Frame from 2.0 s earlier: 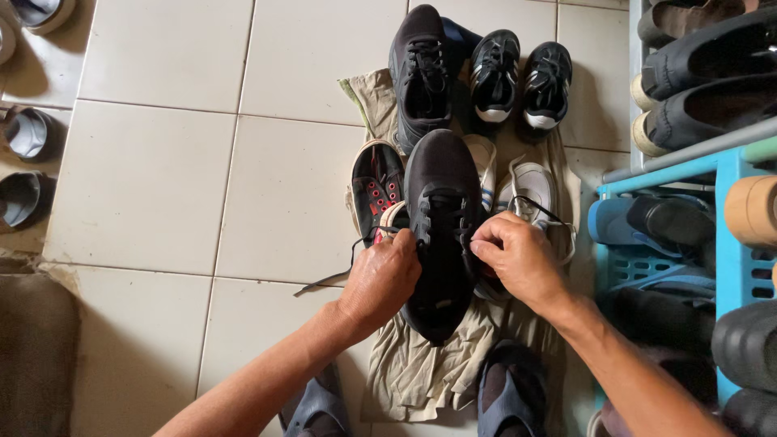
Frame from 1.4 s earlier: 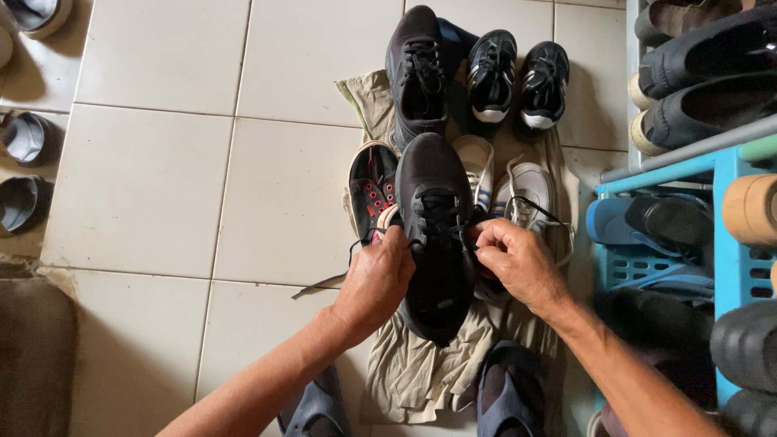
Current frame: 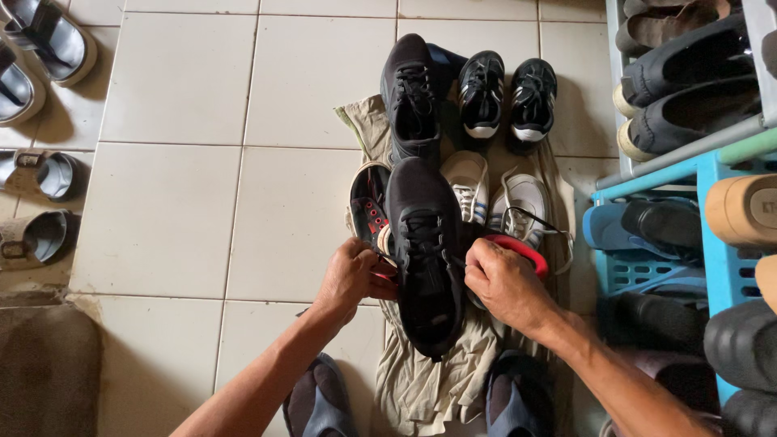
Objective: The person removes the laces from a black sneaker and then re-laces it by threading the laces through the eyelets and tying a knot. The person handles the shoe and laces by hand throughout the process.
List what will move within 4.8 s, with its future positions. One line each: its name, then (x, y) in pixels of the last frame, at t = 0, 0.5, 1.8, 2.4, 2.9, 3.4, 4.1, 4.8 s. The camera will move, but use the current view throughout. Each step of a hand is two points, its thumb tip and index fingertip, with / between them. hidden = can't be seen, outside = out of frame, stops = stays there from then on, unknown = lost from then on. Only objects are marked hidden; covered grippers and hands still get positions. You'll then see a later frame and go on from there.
black mesh sneaker: (426, 252) (429, 254) (421, 264) (421, 264) (421, 264) (421, 264) (411, 245) (413, 243)
black shoelace: (424, 240) (428, 240) (433, 263) (426, 255) (464, 185) (433, 192) (428, 234) (405, 240)
left hand: (372, 252)/(381, 252) (375, 245)/(372, 216) (495, 208)/(500, 206) (497, 199)/(495, 185) (422, 175)/(424, 181) (407, 198)/(406, 204) (409, 282)/(413, 267) (410, 277)/(414, 280)
right hand: (469, 266)/(477, 267) (490, 255)/(497, 255) (509, 200)/(504, 188) (496, 202)/(492, 185) (512, 201)/(508, 200) (555, 171)/(548, 155) (500, 198)/(498, 193) (426, 271)/(422, 269)

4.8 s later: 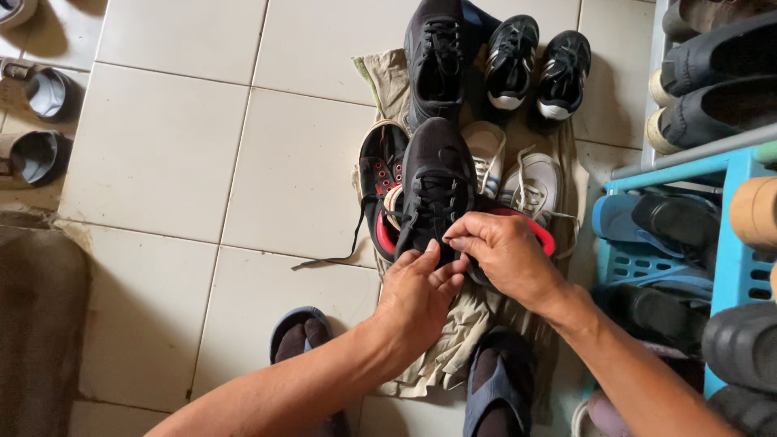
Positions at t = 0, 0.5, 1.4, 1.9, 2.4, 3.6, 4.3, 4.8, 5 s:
black mesh sneaker: (435, 209) (444, 207) (446, 201) (446, 196) (458, 197) (444, 216) (447, 223) (432, 223) (432, 223)
black shoelace: (435, 204) (439, 204) (440, 202) (438, 199) (451, 201) (418, 214) (416, 225) (431, 204) (424, 204)
left hand: (433, 243)/(435, 247) (428, 247)/(436, 251) (431, 249)/(440, 253) (441, 249)/(446, 250) (449, 258)/(462, 250) (447, 239)/(453, 249) (442, 236)/(452, 248) (392, 194)/(410, 224) (365, 151)/(400, 175)
right hand: (453, 240)/(449, 237) (461, 235)/(456, 228) (455, 235)/(458, 233) (446, 243)/(438, 234) (374, 239)/(369, 230) (380, 181)/(395, 175) (413, 214)/(401, 197) (406, 171)/(396, 164) (405, 180)/(391, 174)

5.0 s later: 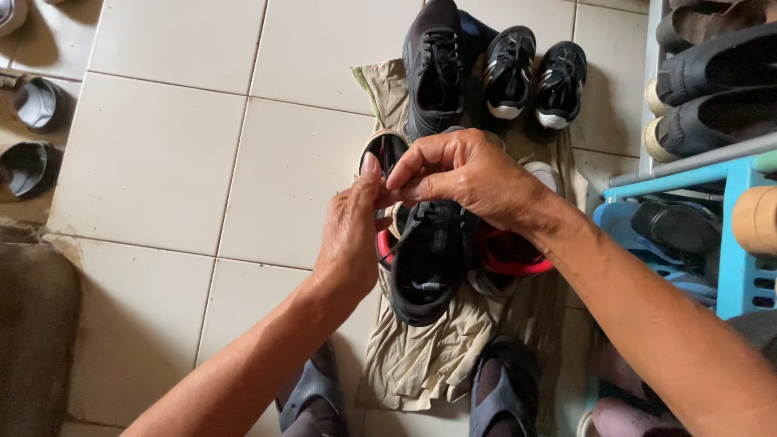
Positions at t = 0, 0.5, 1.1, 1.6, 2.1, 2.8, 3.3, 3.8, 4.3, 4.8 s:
black mesh sneaker: (435, 233) (432, 230) (435, 233) (436, 231) (436, 231) (436, 231) (442, 216) stops
black shoelace: (427, 214) (387, 183) (395, 197) (430, 202) (436, 208) (444, 220) (443, 198) stops
left hand: (366, 161)/(401, 184) (268, 76)/(297, 75) (316, 47)/(356, 67) (424, 183)/(418, 183) (410, 190)/(423, 168) (435, 171)/(443, 199) (426, 216)/(428, 226) (424, 225)/(420, 229) (416, 207)/(406, 210) (422, 217)/(421, 219)
right hand: (408, 190)/(394, 184) (430, 214)/(421, 212) (430, 218)/(421, 219) (470, 188)/(448, 162) (477, 163)/(457, 162) (444, 200)/(444, 190) (454, 244)/(440, 225) (450, 235)/(439, 227) (449, 224)/(446, 216) (452, 227)/(451, 217)

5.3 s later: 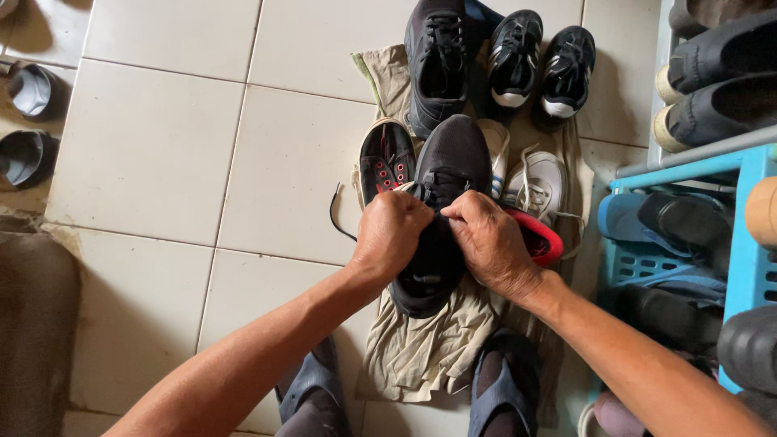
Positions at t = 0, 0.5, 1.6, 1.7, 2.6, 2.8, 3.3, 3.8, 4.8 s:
black mesh sneaker: (441, 212) (442, 211) (437, 213) (436, 214) (452, 212) (457, 203) (447, 189) (443, 171) (454, 261)
black shoelace: (442, 192) (440, 186) (446, 196) (445, 199) (465, 206) (463, 189) (454, 166) (454, 166) hidden
black canvas sneaker with red lining: (533, 237) (533, 237) (533, 237) (533, 237) (533, 237) (533, 237) (501, 245) (489, 216) (505, 244)
left hand: (427, 214)/(424, 216) (437, 226)/(428, 214) (423, 247)/(415, 201) (425, 247)/(424, 209) (417, 247)/(410, 221) (415, 231)/(414, 222) (416, 227)/(404, 175) (420, 212)/(402, 157) (552, 175)/(544, 197)
right hand: (452, 219)/(450, 211) (451, 225)/(445, 199) (542, 188)/(519, 185) (514, 199)/(494, 194) (526, 209)/(529, 209) (515, 215)/(516, 212) (492, 242)/(500, 203) (482, 214)/(492, 181) (537, 216)/(527, 223)

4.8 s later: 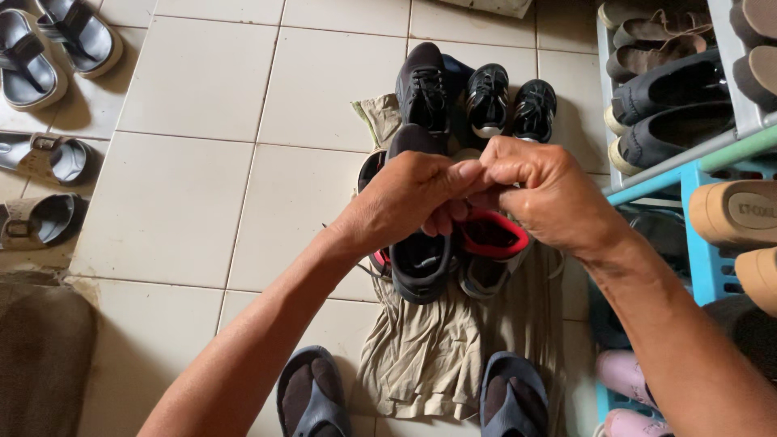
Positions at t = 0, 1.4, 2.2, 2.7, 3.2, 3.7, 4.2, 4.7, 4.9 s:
black mesh sneaker: (420, 238) (349, 204) (431, 198) (412, 205) (414, 208) (415, 206) (412, 190) stops
black shoelace: hidden (312, 196) (401, 193) (397, 206) (387, 212) (375, 243) (409, 184) stops
left hand: (478, 161)/(484, 187) (289, 86)/(314, 103) (307, 119)/(327, 137) (358, 154)/(372, 156) (332, 145)/(340, 148) (304, 144)/(312, 150) (438, 213)/(436, 217) (429, 213)/(426, 213) (424, 209)/(425, 215)
right hand: (478, 199)/(469, 201) (312, 268)/(307, 264) (463, 255)/(446, 239) (457, 268)/(434, 254) (438, 227)/(450, 198) (442, 233)/(450, 205) (452, 220)/(449, 199) (446, 226)/(443, 205) (447, 223)/(447, 204)

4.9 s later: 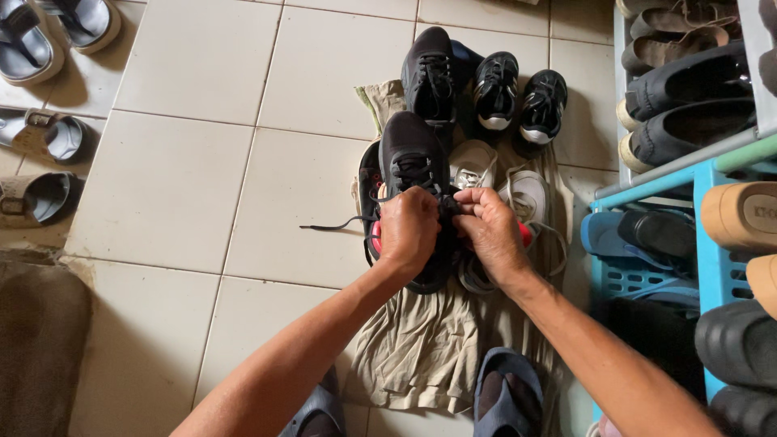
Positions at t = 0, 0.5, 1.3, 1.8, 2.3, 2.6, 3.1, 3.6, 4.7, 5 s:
black shoelace: (414, 172) (414, 170) (406, 170) (397, 178) (397, 178) (405, 177) (419, 176) (418, 177) (418, 167) (418, 170)
left hand: (433, 202)/(435, 208) (427, 206)/(429, 207) (414, 213)/(420, 206) (403, 224)/(412, 208) (401, 224)/(409, 209) (413, 222)/(417, 210) (440, 214)/(442, 209) (445, 211)/(448, 207) (434, 208)/(436, 201) (439, 211)/(440, 198)
right hand: (456, 218)/(457, 198) (457, 216)/(463, 195) (439, 246)/(443, 219) (426, 254)/(410, 224) (422, 256)/(407, 228) (424, 250)/(423, 224) (456, 224)/(459, 198) (459, 223)/(455, 205) (457, 228)/(454, 208) (459, 230)/(455, 213)

